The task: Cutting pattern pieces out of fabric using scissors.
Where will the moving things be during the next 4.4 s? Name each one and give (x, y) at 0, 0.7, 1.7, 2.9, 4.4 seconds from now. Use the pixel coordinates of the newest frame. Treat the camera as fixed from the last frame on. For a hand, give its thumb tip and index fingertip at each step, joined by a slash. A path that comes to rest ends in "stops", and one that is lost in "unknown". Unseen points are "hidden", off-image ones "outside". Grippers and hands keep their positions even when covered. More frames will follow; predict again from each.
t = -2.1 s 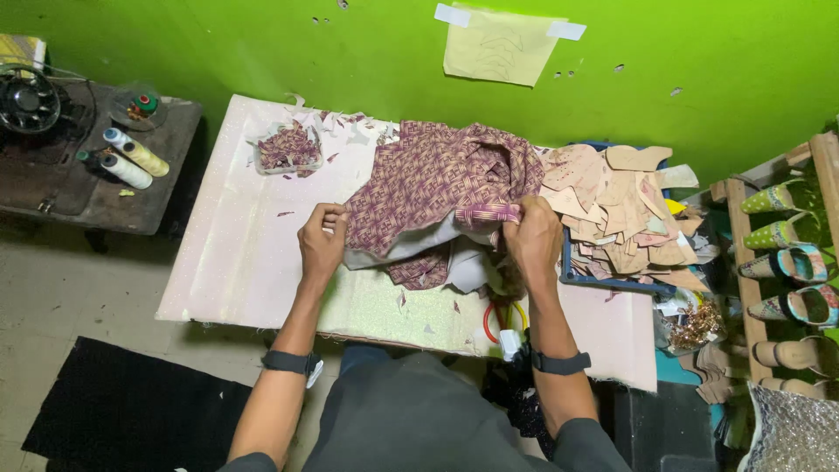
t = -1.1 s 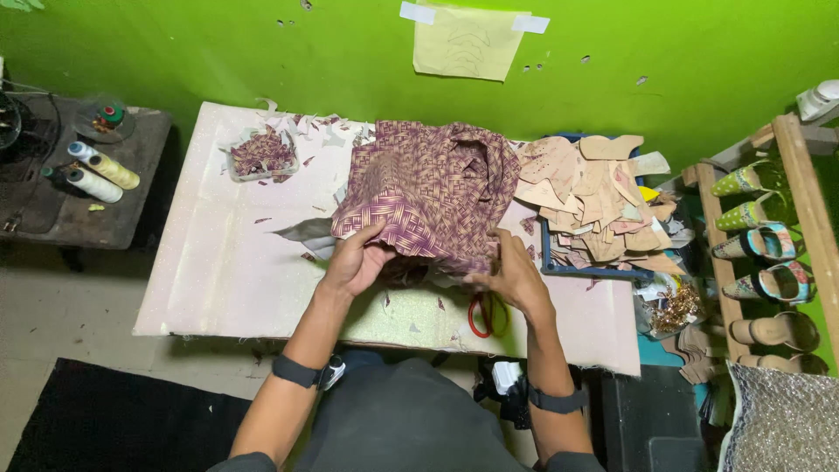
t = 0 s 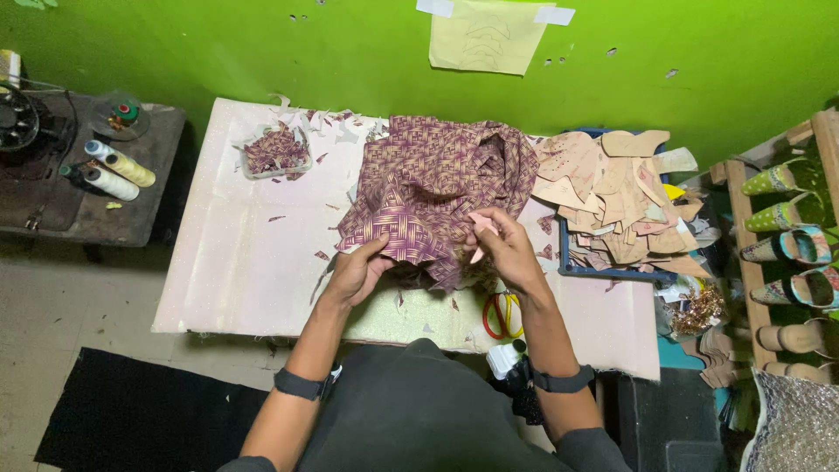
purple patterned fabric: (439, 190) (435, 182) (440, 181) (448, 182) (458, 181)
pink pattern template: (481, 231) (402, 237) (408, 225) (411, 226) (384, 232)
left hand: (383, 237)/(394, 229) (390, 233)/(398, 229) (394, 224)/(407, 222) (407, 228)/(400, 252) (394, 233)/(388, 223)
right hand: (468, 231)/(464, 221) (414, 235)/(420, 228) (423, 209)/(426, 194) (426, 212)/(429, 204) (520, 326)/(528, 322)

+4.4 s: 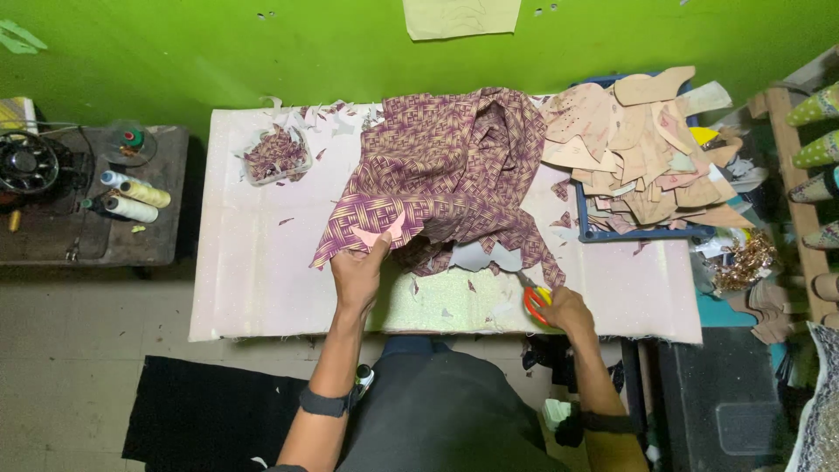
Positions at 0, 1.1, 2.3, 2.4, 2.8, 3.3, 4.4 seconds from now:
purple patterned fabric: (448, 170) (450, 182) (449, 184) stops
pink pattern template: (378, 236) (389, 244) (395, 248) (396, 249) (396, 250) (393, 251) (380, 264)
scissors with orange and yellow handles: (535, 298) (437, 303) (436, 304) (438, 304) (437, 310) (437, 309) (443, 307)
left hand: (387, 235)/(381, 226) (396, 243)/(394, 238) (402, 248)/(402, 248) (403, 249)/(402, 246) (406, 250)/(403, 240) (400, 250)/(397, 245) (383, 268)/(381, 255)
right hand: (544, 304)/(553, 299) (444, 299)/(415, 309) (445, 301)/(420, 311) (446, 303)/(421, 313) (447, 308)/(428, 324) (438, 304)/(432, 327) (454, 298)/(440, 324)

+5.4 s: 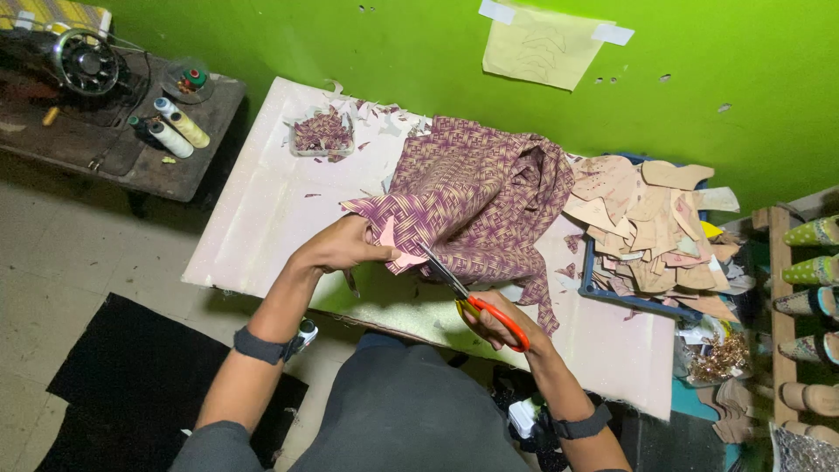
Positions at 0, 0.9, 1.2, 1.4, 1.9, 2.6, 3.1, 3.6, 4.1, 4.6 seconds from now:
purple patterned fabric: (475, 199) (470, 164) (470, 151) (469, 147) (469, 145) (470, 152) (468, 164) stops
pink pattern template: (396, 252) (403, 225) (399, 215) (401, 214) (407, 212) (413, 222) (428, 231) (429, 220) (440, 225) (440, 230)
scissors with orange and yellow handles: (473, 300) (475, 267) (473, 261) (472, 256) (469, 255) (471, 257) (468, 255) stops
left hand: (393, 254)/(390, 240) (399, 232)/(405, 211) (398, 224)/(404, 210) (400, 223)/(406, 205) (407, 219)/(409, 208) (408, 231)/(402, 229) (425, 237)/(400, 246) (426, 224)/(419, 227) (437, 231)/(445, 233) (436, 237)/(443, 244)
right hand: (489, 316)/(480, 324) (495, 280)/(477, 283) (474, 277)/(484, 274) (491, 276)/(479, 267) (477, 272)/(478, 269) (486, 288)/(479, 268) (483, 273)/(453, 264) (471, 275)/(462, 271) (471, 267)/(445, 271) (477, 265)/(440, 261)

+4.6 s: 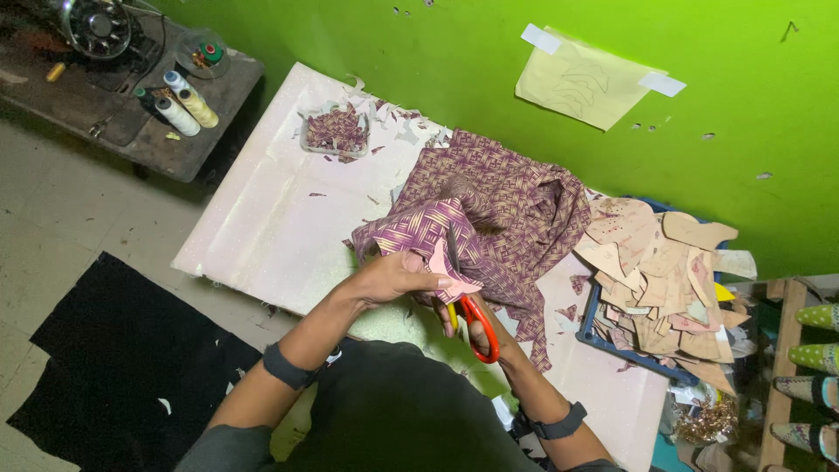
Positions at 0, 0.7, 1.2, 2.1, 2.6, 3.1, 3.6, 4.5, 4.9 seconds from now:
purple patterned fabric: (485, 219) (481, 216) (478, 219) (472, 227) (489, 235) (291, 117) stops
pink pattern template: (447, 275) (421, 286) (417, 294) (404, 308) (406, 308) (296, 281) (342, 239) (304, 201) (323, 184)
scissors with orange and yellow handles: (467, 311) (472, 302) (483, 304) (487, 307) (489, 309) (489, 316) (432, 244) (380, 229) (398, 220)
left hand: (442, 283)/(448, 289) (417, 295)/(421, 283) (407, 307)/(380, 283) (393, 313)/(407, 301) (396, 311)/(404, 300) (296, 289)/(313, 228) (339, 244)/(305, 178) (284, 192)/(293, 178) (303, 170)/(312, 157)
right hand: (482, 330)/(442, 306) (501, 332)/(469, 320) (517, 333)/(480, 318) (519, 330)/(501, 320) (536, 344)/(502, 328) (477, 349)/(476, 338) (379, 255)/(396, 255) (337, 211)/(352, 223) (355, 199)/(367, 213)

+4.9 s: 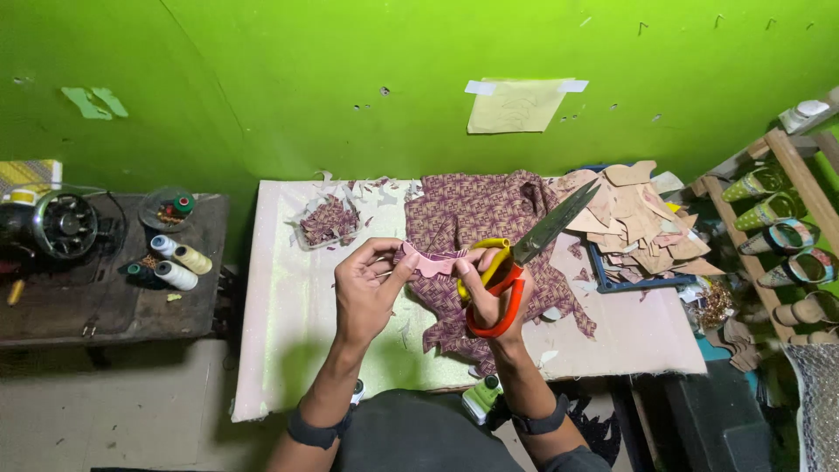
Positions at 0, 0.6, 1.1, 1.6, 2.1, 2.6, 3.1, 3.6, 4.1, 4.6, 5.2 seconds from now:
pink pattern template: (431, 264) (441, 248) (440, 253) (439, 252) (440, 247) (434, 241) (426, 241) (427, 247) (429, 250) (430, 252) (435, 256)
scissors with orange and yellow handles: (511, 262) (525, 249) (526, 247) (528, 247) (524, 252) (518, 262) (488, 328) (482, 325) stops
left hand: (413, 260)/(410, 247) (422, 240)/(420, 227) (424, 244)/(417, 237) (424, 248)/(416, 230) (432, 248)/(428, 232) (427, 245)/(418, 224) (421, 245)/(417, 218) (421, 256)/(417, 229) (424, 259)/(421, 228) (425, 259)/(422, 227) (429, 266)/(426, 226)
right hand: (464, 263)/(480, 269) (471, 249)/(492, 249) (472, 251)/(492, 250) (473, 249)/(493, 249) (471, 255)/(491, 256) (474, 274)/(489, 274) (484, 352)/(481, 332) (483, 349)/(468, 332) (482, 345)/(469, 337) (478, 349)/(473, 339) (484, 355)/(468, 329)

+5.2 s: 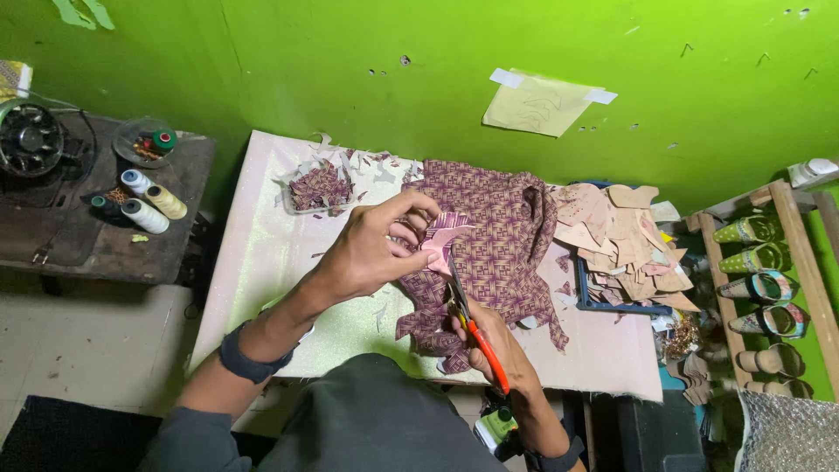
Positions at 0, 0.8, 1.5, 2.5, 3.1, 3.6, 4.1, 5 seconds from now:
pink pattern template: (440, 245) (438, 249) (443, 256) (443, 282) (433, 289) (405, 279) (370, 283) (375, 305)
scissors with orange and yellow handles: (471, 323) (468, 324) (466, 323) (501, 268) (499, 273) (484, 289) (462, 354) (463, 355)
left hand: (433, 255)/(437, 213) (435, 254)/(423, 179) (438, 264)/(424, 179) (437, 288)/(433, 256) (439, 273)/(437, 265) (414, 258)/(417, 250) (397, 275)/(400, 269) (399, 303)/(409, 295)
right hand: (475, 355)/(457, 323) (463, 358)/(463, 338) (461, 360)/(463, 336) (451, 267)/(473, 268) (448, 275)/(468, 274) (453, 304)/(467, 297) (468, 379)/(466, 357) (473, 383)/(474, 362)

